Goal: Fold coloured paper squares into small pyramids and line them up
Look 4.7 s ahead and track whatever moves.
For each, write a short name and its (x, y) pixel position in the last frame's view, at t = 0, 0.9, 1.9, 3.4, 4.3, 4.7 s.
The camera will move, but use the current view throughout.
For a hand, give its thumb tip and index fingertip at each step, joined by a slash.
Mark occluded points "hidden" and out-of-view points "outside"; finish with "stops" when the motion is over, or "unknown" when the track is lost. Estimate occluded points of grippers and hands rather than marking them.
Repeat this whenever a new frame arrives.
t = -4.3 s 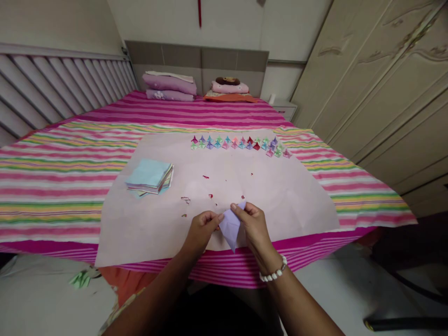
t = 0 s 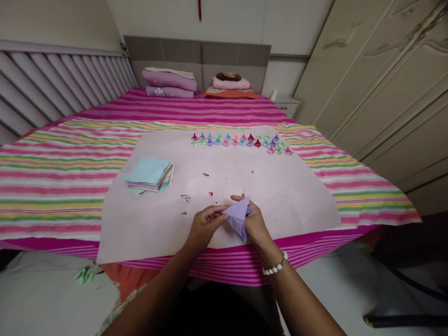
purple origami paper: (238, 217) (241, 215) (237, 210) (232, 207) (230, 213) (229, 211)
left hand: (229, 216)/(229, 208) (230, 220)/(229, 212) (225, 213)/(222, 217) (231, 221)/(227, 222) (230, 223)/(228, 218) (230, 223)/(229, 218)
right hand: (229, 213)/(232, 198) (233, 212)/(236, 203) (238, 209)/(247, 200) (228, 219)/(226, 214) (232, 221)/(229, 220) (231, 221)/(227, 219)

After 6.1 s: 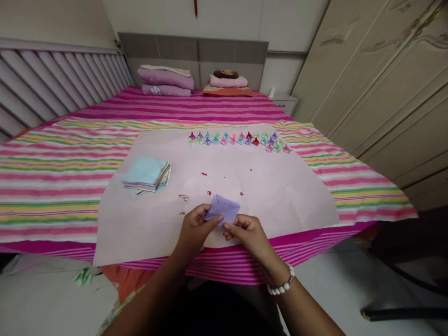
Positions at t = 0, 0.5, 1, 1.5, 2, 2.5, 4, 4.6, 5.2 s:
purple origami paper: (223, 210) (224, 214) (234, 203) (231, 206) stops
left hand: (225, 217)/(220, 213) (226, 218)/(229, 218) (233, 190)/(230, 206) (229, 190)/(225, 209) (225, 210)/(230, 204) (223, 218)/(232, 209) (228, 215)/(232, 206) (230, 215)/(231, 209) (232, 218)/(237, 209)
right hand: (223, 225)/(228, 232) (228, 219)/(234, 225) (236, 201)/(234, 209) (228, 213)/(225, 222) (233, 208)/(233, 213) (237, 205)/(237, 211) (231, 212)/(234, 212) (235, 215)/(243, 211) (239, 210)/(243, 192)

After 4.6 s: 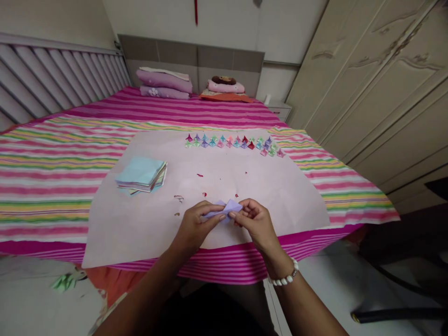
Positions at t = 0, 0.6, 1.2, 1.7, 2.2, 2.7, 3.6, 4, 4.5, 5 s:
purple origami paper: (227, 209) (226, 209) (223, 207) (222, 210) (216, 213) (215, 215) (220, 214) (222, 207) (223, 206) (225, 210)
left hand: (224, 215)/(226, 210) (226, 218)/(231, 209) (223, 212)/(226, 206) (220, 211)/(223, 210) (223, 216)/(221, 211) (224, 219)/(221, 218) (213, 200)/(220, 200) (225, 211)/(222, 217) (220, 208)/(222, 207) (221, 209)/(223, 206)
right hand: (229, 215)/(237, 211) (233, 210)/(238, 192) (229, 211)/(230, 199) (226, 212)/(227, 206) (227, 211)/(230, 214) (223, 212)/(224, 217) (226, 207)/(227, 212) (227, 204)/(229, 208) stops

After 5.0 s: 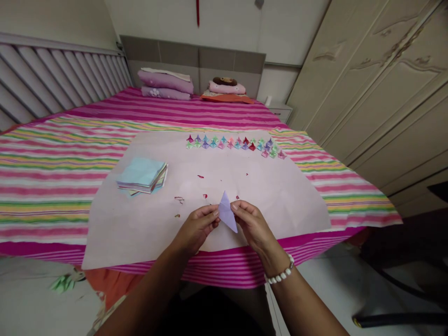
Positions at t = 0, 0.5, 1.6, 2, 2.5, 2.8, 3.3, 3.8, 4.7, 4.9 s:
purple origami paper: (226, 212) (227, 208) (221, 207) (221, 211) (222, 214) (225, 214) (222, 201) (221, 207) (223, 201) (222, 203)
left hand: (222, 211)/(224, 208) (223, 206)/(223, 205) (221, 203)/(222, 204) (219, 205)/(225, 208) (219, 208)/(223, 209) (221, 209)/(225, 208) (223, 208)/(221, 198) (213, 207)/(217, 206) (222, 210)/(224, 211) (224, 209)/(225, 210)
right hand: (231, 205)/(229, 210) (227, 202)/(228, 206) (221, 204)/(224, 209) (225, 203)/(224, 211) (227, 205)/(225, 213) (226, 214)/(227, 214) (227, 207)/(223, 210) (229, 207)/(222, 201) (227, 207)/(224, 209) (226, 208)/(225, 210)

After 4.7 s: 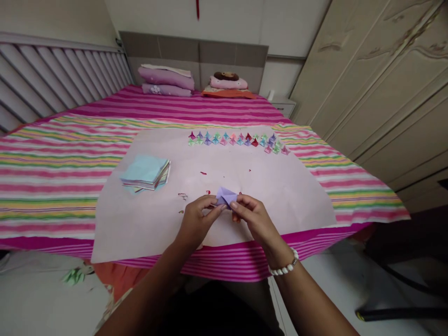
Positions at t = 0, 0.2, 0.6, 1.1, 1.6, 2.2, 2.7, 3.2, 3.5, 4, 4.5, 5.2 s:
purple origami paper: (226, 197) (225, 199) (223, 204) (217, 209) (222, 206) (230, 199) (226, 202) (226, 204) (225, 203) (222, 203) (221, 210) (223, 213)
left hand: (225, 206)/(227, 207) (228, 205)/(229, 206) (223, 200)/(216, 185) (230, 201)/(227, 205) (223, 195)/(220, 208) (225, 204)/(223, 214) (223, 206)/(217, 200) (220, 206)/(224, 197) (222, 207)/(219, 195) (226, 208)/(224, 210) (227, 218)/(226, 212) (219, 210)/(225, 210)
right hand: (230, 203)/(228, 205) (230, 204)/(229, 206) (225, 209)/(226, 214) (220, 212)/(225, 220) (221, 210)/(226, 219) (230, 204)/(231, 214) (226, 210)/(227, 215) (224, 211)/(227, 214) (222, 211)/(226, 214) (222, 212)/(228, 193) (227, 213)/(230, 210) (230, 215)/(229, 213)

